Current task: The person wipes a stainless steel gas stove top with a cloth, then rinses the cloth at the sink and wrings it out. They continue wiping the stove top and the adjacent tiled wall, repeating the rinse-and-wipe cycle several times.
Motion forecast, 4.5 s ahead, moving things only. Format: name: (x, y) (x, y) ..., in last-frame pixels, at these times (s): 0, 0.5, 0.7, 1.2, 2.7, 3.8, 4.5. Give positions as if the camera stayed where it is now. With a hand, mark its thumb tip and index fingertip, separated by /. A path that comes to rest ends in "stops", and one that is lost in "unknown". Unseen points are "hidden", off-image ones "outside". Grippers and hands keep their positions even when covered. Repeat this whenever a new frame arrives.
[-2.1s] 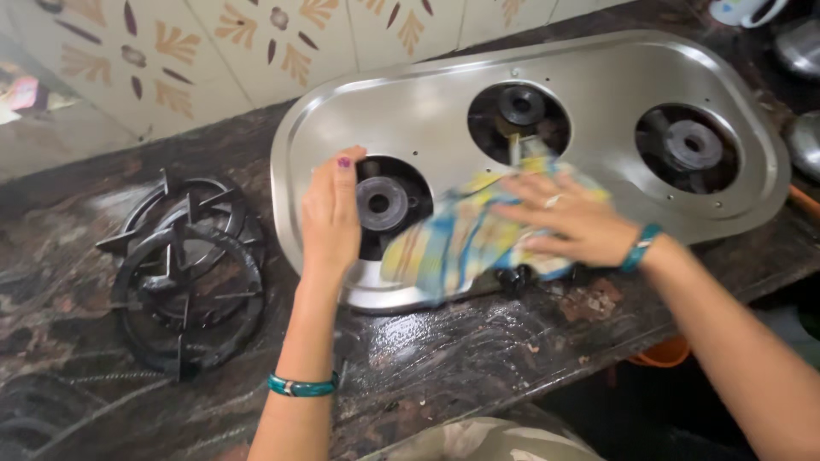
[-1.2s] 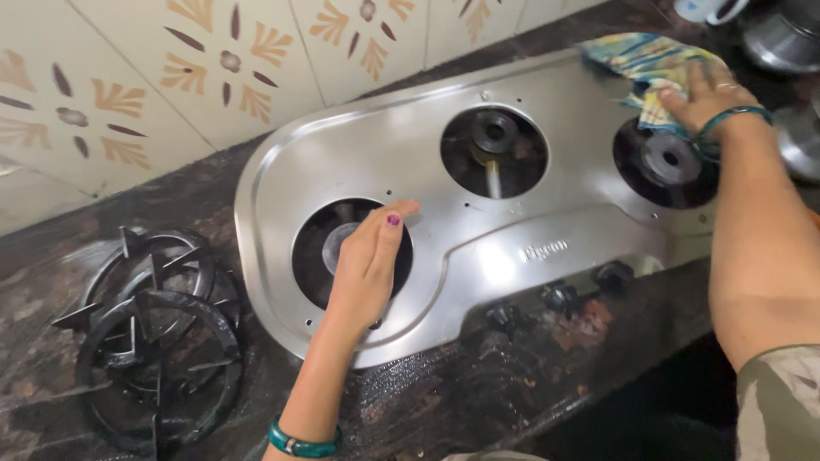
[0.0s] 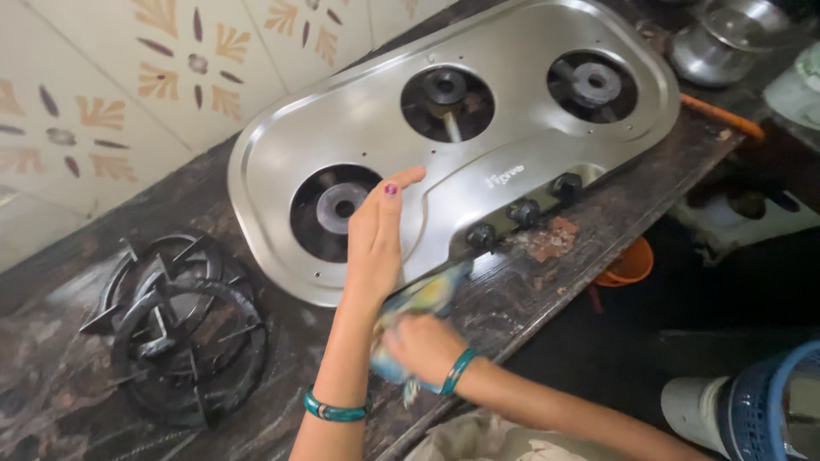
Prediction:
blue and yellow checked cloth: (413, 323) (529, 261) (679, 221) outside outside outside outside
left hand: (390, 184)/(419, 177) (578, 152)/(580, 148) (718, 136)/(714, 127) outside outside outside outside
right hand: (391, 336)/(410, 340) (540, 270)/(526, 243) (679, 204)/(670, 177) outside outside outside outside

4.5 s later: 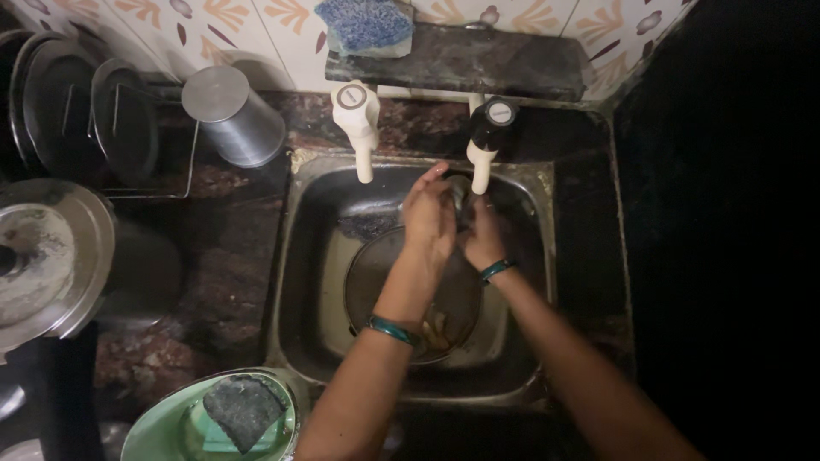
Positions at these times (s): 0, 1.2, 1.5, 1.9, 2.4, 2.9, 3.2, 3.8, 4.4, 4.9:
blue and yellow checked cloth: (459, 205) (455, 212) (454, 220) (435, 216) (465, 236) (452, 230) (472, 227) (440, 209) (455, 237) (457, 213)
left hand: (443, 185)/(441, 165) (399, 181)/(396, 163) (421, 199)/(425, 187) (437, 210)/(422, 176) (452, 222)/(443, 197) (384, 210)/(389, 197) (430, 229)/(423, 223) (430, 189)/(436, 200) (446, 232)/(428, 208) (447, 188)/(462, 186)
right hand: (457, 222)/(463, 188) (485, 195)/(478, 190) (473, 201)/(480, 173) (448, 226)/(454, 217) (481, 209)/(479, 212) (491, 206)/(500, 194) (488, 194)/(496, 190) (437, 231)/(442, 214) (456, 214)/(448, 211) (446, 229)/(436, 215)

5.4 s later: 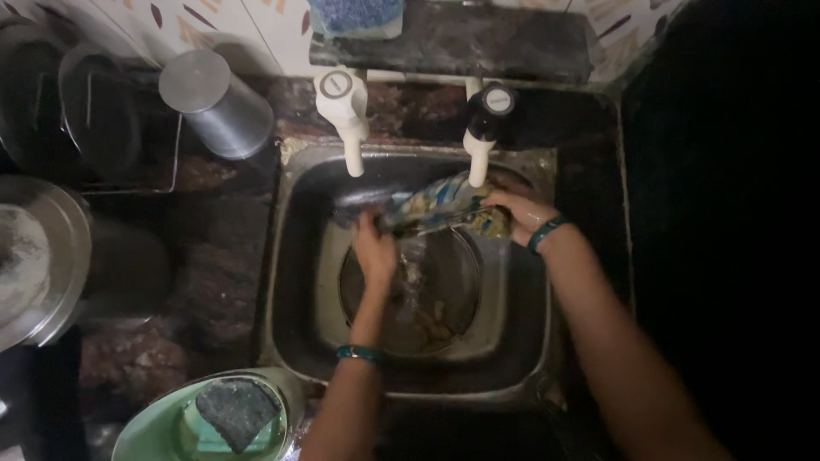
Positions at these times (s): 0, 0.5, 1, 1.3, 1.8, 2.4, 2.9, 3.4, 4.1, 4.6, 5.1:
blue and yellow checked cloth: (443, 207) (450, 220) (451, 233) (467, 237) (475, 254) (452, 257) (485, 282) (470, 260) (425, 258) (333, 312) (139, 401)
black tap knob: (495, 108) (495, 108) (495, 108) (493, 114) (493, 112) (493, 112) (493, 112) (493, 112) (484, 132) (505, 98) (425, 252)
left hand: (384, 231)/(377, 211) (406, 227)/(467, 231) (459, 228)/(463, 223) (480, 239)/(486, 236) (493, 271)/(490, 274) (476, 275)/(433, 252) (465, 286)/(495, 286) (489, 292)/(484, 292) (434, 300)/(442, 287) (351, 338)/(358, 322) (189, 428)/(175, 401)
right hand: (486, 200)/(478, 186) (437, 215)/(447, 183) (510, 170)/(517, 100) (480, 134)/(506, 114) (470, 207)/(457, 194) (442, 220)/(437, 210) (544, 219)/(500, 250) (449, 218)/(447, 212) (470, 144)/(468, 133) (488, 84)/(507, 86) (239, 345)/(248, 314)

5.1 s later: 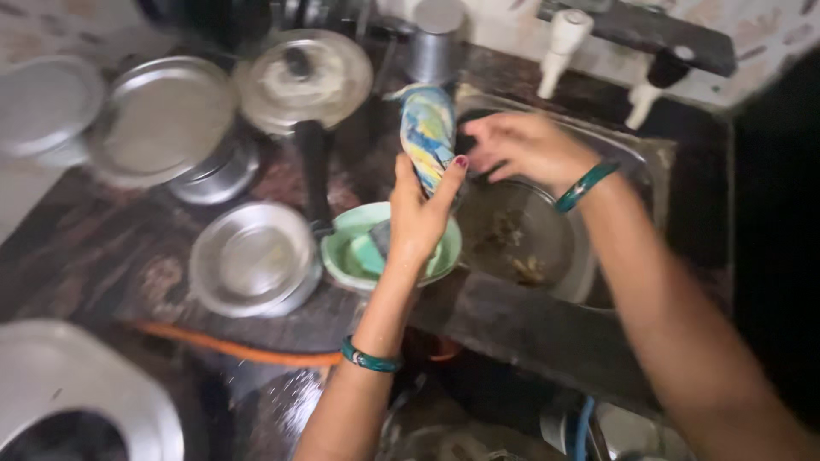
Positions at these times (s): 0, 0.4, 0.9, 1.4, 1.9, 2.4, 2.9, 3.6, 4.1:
blue and yellow checked cloth: (428, 138) (219, 246) outside outside hidden outside outside outside outside
left hand: (461, 159)/(434, 158) (200, 295)/(179, 251) outside unknown
right hand: (485, 136)/(473, 136) (234, 258)/(222, 220) outside outside unknown

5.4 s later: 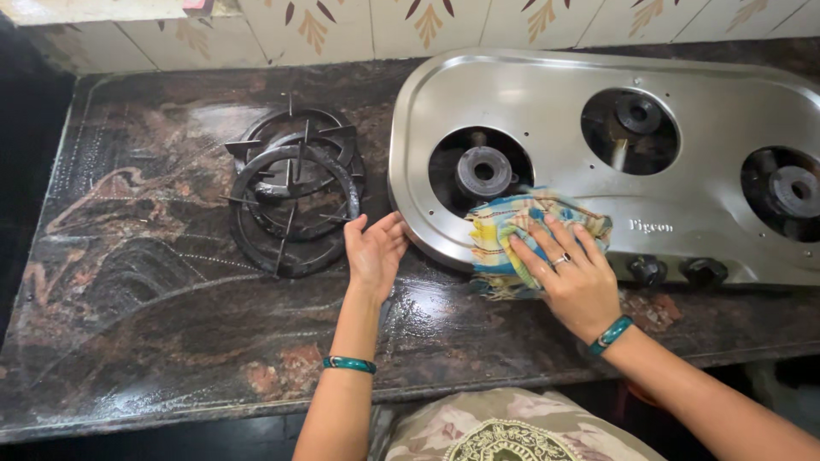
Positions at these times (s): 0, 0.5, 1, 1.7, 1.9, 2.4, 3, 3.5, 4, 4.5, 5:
blue and yellow checked cloth: (532, 241) (458, 233) (555, 242) (718, 243) (639, 205) (471, 99) (680, 108) outside (771, 274) (580, 232) (682, 163)
left hand: (362, 213)/(413, 210) (358, 204)/(414, 212) (388, 220)/(382, 206) (470, 196)/(477, 174) (476, 175)/(489, 148) (492, 162)/(493, 137) (578, 180)/(580, 168) (581, 201)/(573, 197) (581, 193)/(579, 192) (605, 146)/(588, 152) (604, 157)/(584, 171)
right hand: (533, 268)/(512, 236) (440, 271)/(421, 215) (559, 289)/(516, 237) (709, 253)/(729, 212) (595, 252)/(605, 198) (443, 112)/(422, 103) (679, 120)/(656, 104) outside (757, 265)/(797, 271) (523, 220)/(555, 204) (660, 140)/(701, 121)

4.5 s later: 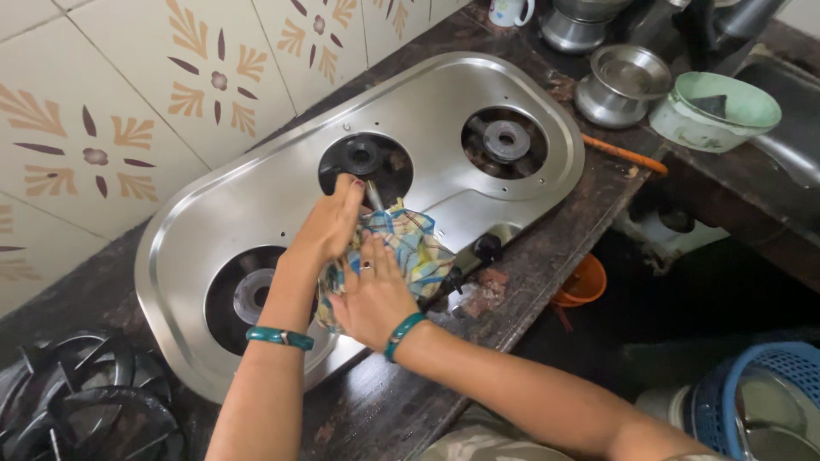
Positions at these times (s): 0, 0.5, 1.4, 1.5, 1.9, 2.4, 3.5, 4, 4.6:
blue and yellow checked cloth: (388, 262) (435, 145) (559, 139) (562, 152) (466, 205) (334, 345) (182, 286) (311, 365) (466, 191)
left hand: (355, 186)/(354, 190) (360, 195)/(363, 207) (353, 188)/(365, 201) (354, 184)/(367, 200) (345, 187)/(366, 198) (231, 220)/(273, 209) (45, 380)/(113, 331) (138, 321)/(191, 284) (266, 249)/(299, 237)
right hand: (334, 290)/(355, 254) (407, 140)/(424, 107) (557, 135)/(569, 108) (550, 146)/(569, 137) (421, 195)/(429, 204) (282, 398)/(309, 367) (112, 304)/(116, 255) (331, 387)/(272, 391) (478, 199)/(452, 180)

